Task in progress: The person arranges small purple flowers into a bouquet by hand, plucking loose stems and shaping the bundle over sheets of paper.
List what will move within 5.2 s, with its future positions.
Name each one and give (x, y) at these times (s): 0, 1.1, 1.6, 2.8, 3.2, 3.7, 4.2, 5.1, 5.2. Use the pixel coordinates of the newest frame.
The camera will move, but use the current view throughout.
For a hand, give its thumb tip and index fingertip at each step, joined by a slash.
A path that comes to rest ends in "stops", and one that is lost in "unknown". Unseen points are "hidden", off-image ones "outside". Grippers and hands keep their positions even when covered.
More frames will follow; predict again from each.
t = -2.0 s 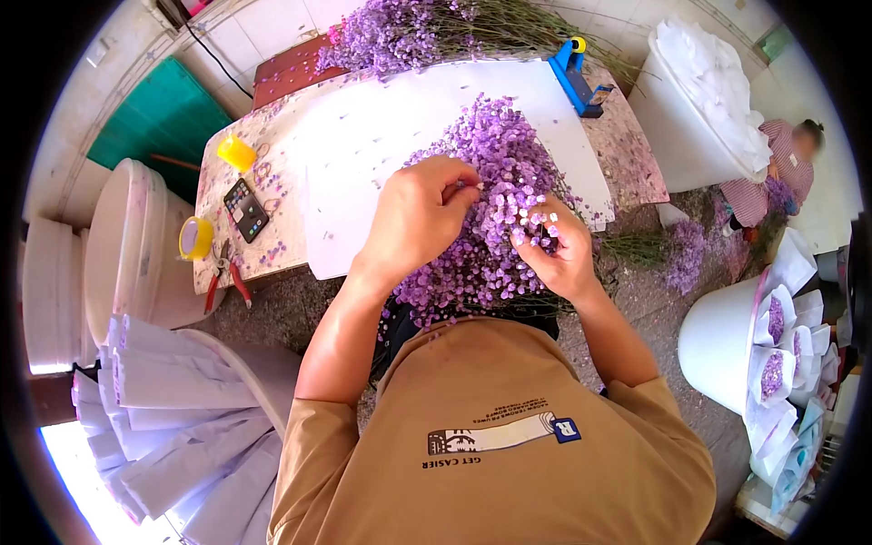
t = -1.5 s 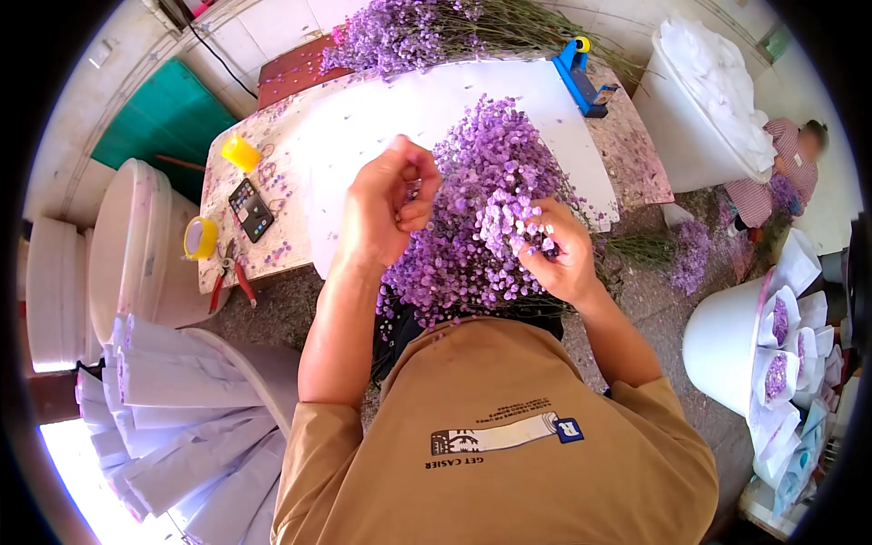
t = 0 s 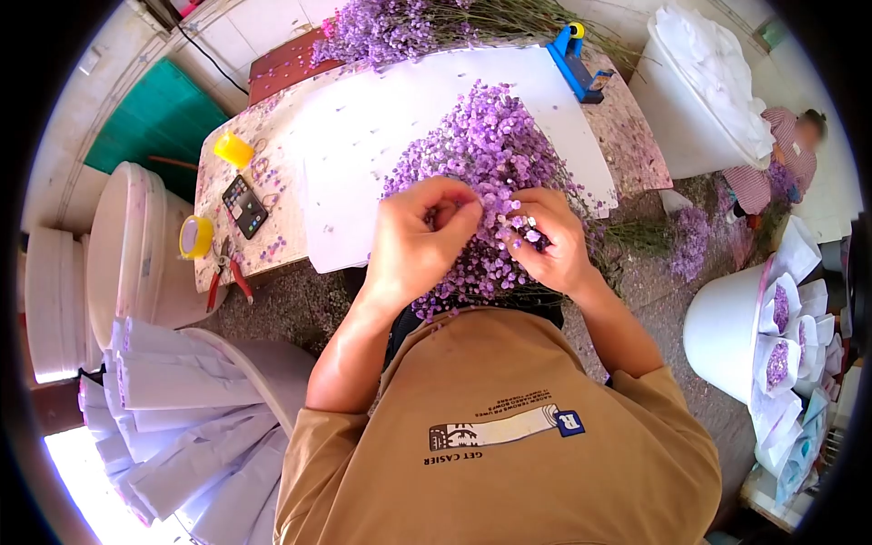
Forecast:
purple baby's breath bouquet: (484, 191) (481, 187) (481, 184) (490, 197) (450, 226) (453, 208) (460, 216) (539, 254) (538, 254)
left hand: (478, 216)/(473, 202) (481, 231)/(486, 219) (497, 223)/(501, 222) (476, 135)/(478, 139) (509, 129)/(488, 128) (358, 241)/(354, 253) (447, 288)/(438, 246) (487, 254)/(489, 245) (481, 248)/(482, 240)
right hand: (515, 237)/(509, 211) (512, 239)/(506, 211) (507, 239)/(503, 214) (495, 244)/(491, 223) (488, 246)/(484, 226) (548, 233)/(544, 176) (500, 201)/(488, 153) (577, 229)/(577, 199) (580, 228)/(578, 200)

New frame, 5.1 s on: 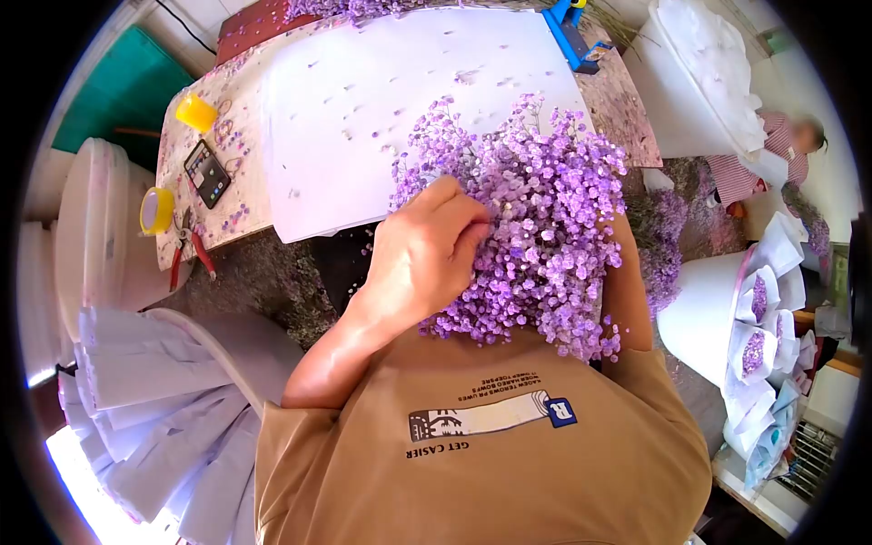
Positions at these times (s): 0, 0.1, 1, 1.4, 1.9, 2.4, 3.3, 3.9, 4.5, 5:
purple baby's breath bouquet: (525, 225) (524, 226) (510, 228) stops
left hand: (478, 227)/(480, 217) (470, 220)/(472, 211) (391, 212)/(392, 207) (451, 295)/(451, 281) (428, 288)/(423, 284) outside (406, 225)/(398, 210) (402, 205)/(407, 192) (400, 177)/(411, 172) (413, 199)/(413, 191)
right hand: (568, 202)/(568, 170) (571, 201)/(569, 171) (572, 206)/(561, 168) (565, 208)/(559, 170) (568, 205)/(558, 177) (570, 208)/(557, 167) (573, 223)/(567, 187) (571, 217)/(565, 181) (564, 199)/(557, 165) (565, 201)/(558, 166)

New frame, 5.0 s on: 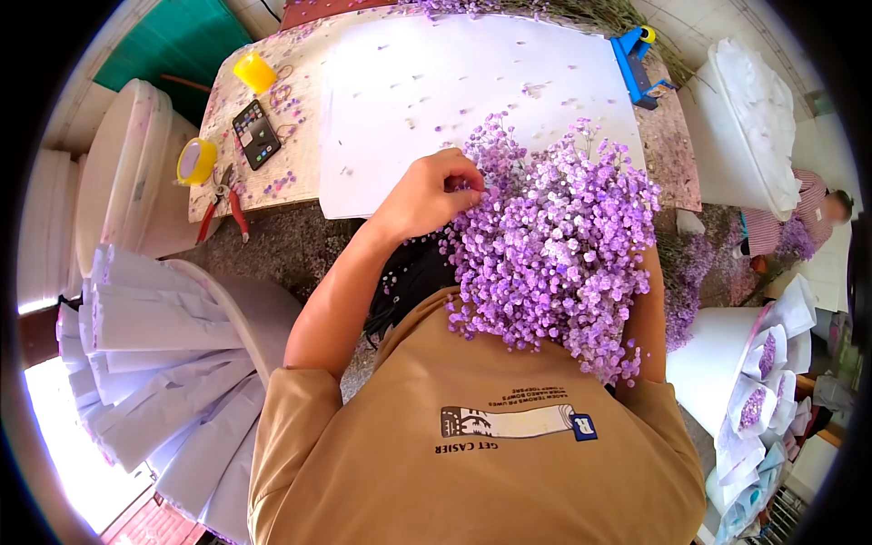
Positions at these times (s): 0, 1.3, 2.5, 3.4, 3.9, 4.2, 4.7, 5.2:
purple baby's breath bouquet: (552, 245) (558, 228) (576, 232) (566, 244) stops
left hand: (474, 199)/(475, 192) (551, 313)/(557, 305) (595, 295)/(599, 274) (564, 235)/(564, 236) (563, 264)/(565, 251) (561, 259)/(565, 256) (565, 262)/(565, 257) (549, 264)/(548, 260)

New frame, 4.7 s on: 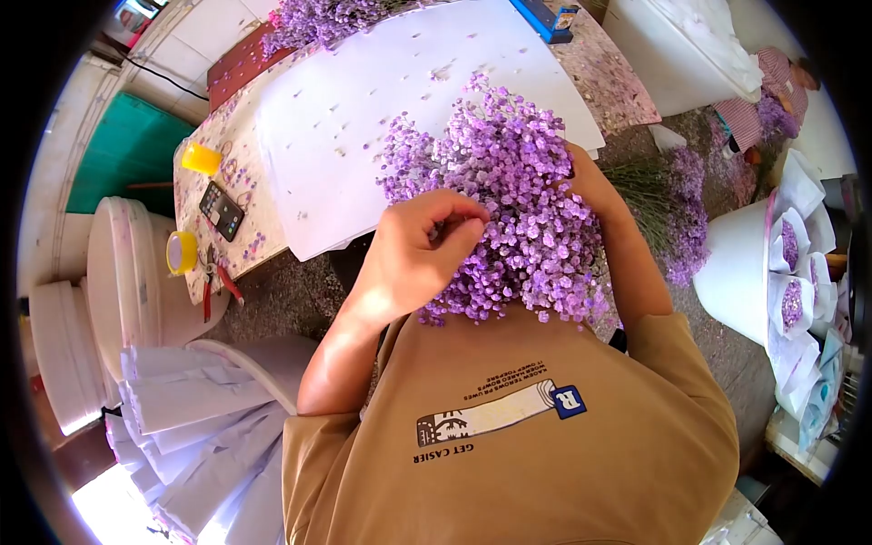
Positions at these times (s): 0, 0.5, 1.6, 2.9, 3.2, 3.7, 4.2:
purple baby's breath bouquet: (504, 204) (504, 205) (503, 224) stops
left hand: (477, 225)/(481, 220) (464, 232)/(460, 229) (512, 100)/(512, 125) (477, 112)/(481, 109) (484, 129)/(495, 121) (511, 142)/(512, 138) (504, 147)/(505, 137)

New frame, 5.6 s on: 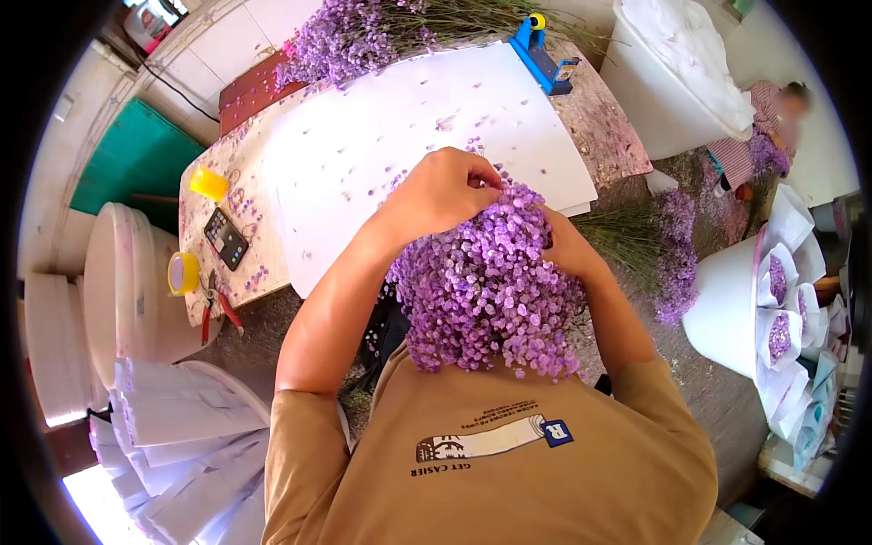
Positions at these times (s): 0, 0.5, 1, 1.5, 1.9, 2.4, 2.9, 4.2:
purple baby's breath bouquet: (484, 272) (497, 258) (495, 265) (500, 261) (502, 260) (507, 261) (500, 259) (337, 253)
left hand: (495, 190)/(491, 184) (376, 273)/(381, 271) (439, 263)/(444, 254) (459, 254)/(460, 249) (454, 246)/(462, 244) (473, 222)/(481, 228) (416, 229)/(419, 240) (291, 300)/(293, 290)
right hand: (524, 255)/(513, 200) (558, 243)/(554, 196) (559, 242)/(549, 203) (553, 248)/(544, 201) (549, 249)/(544, 196) (544, 249)/(547, 195) (555, 247)/(557, 197) (573, 117)/(567, 93)

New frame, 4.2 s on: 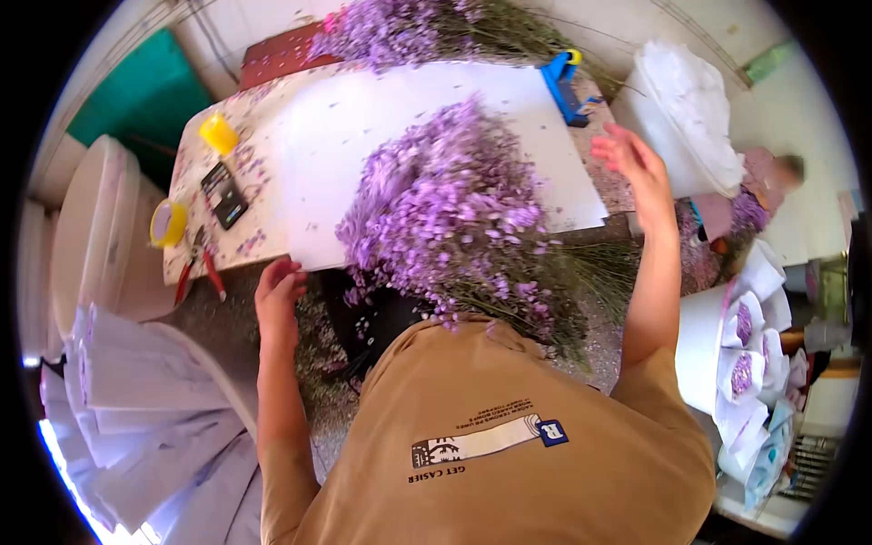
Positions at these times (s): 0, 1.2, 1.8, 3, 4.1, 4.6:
purple baby's breath bouquet: (450, 211) (450, 211) (495, 161) (459, 175) (473, 161) (477, 156)
left hand: (292, 270)/(295, 260) (371, 272)/(362, 255) (458, 226)/(462, 203) (410, 231)/(409, 205) (463, 182)/(455, 174) (463, 176)/(461, 170)
right hand: (615, 147)/(607, 126) (518, 141)/(538, 102) (493, 235)/(488, 211) (469, 196)/(469, 190) (470, 210)/(474, 205) (469, 208)/(474, 203)

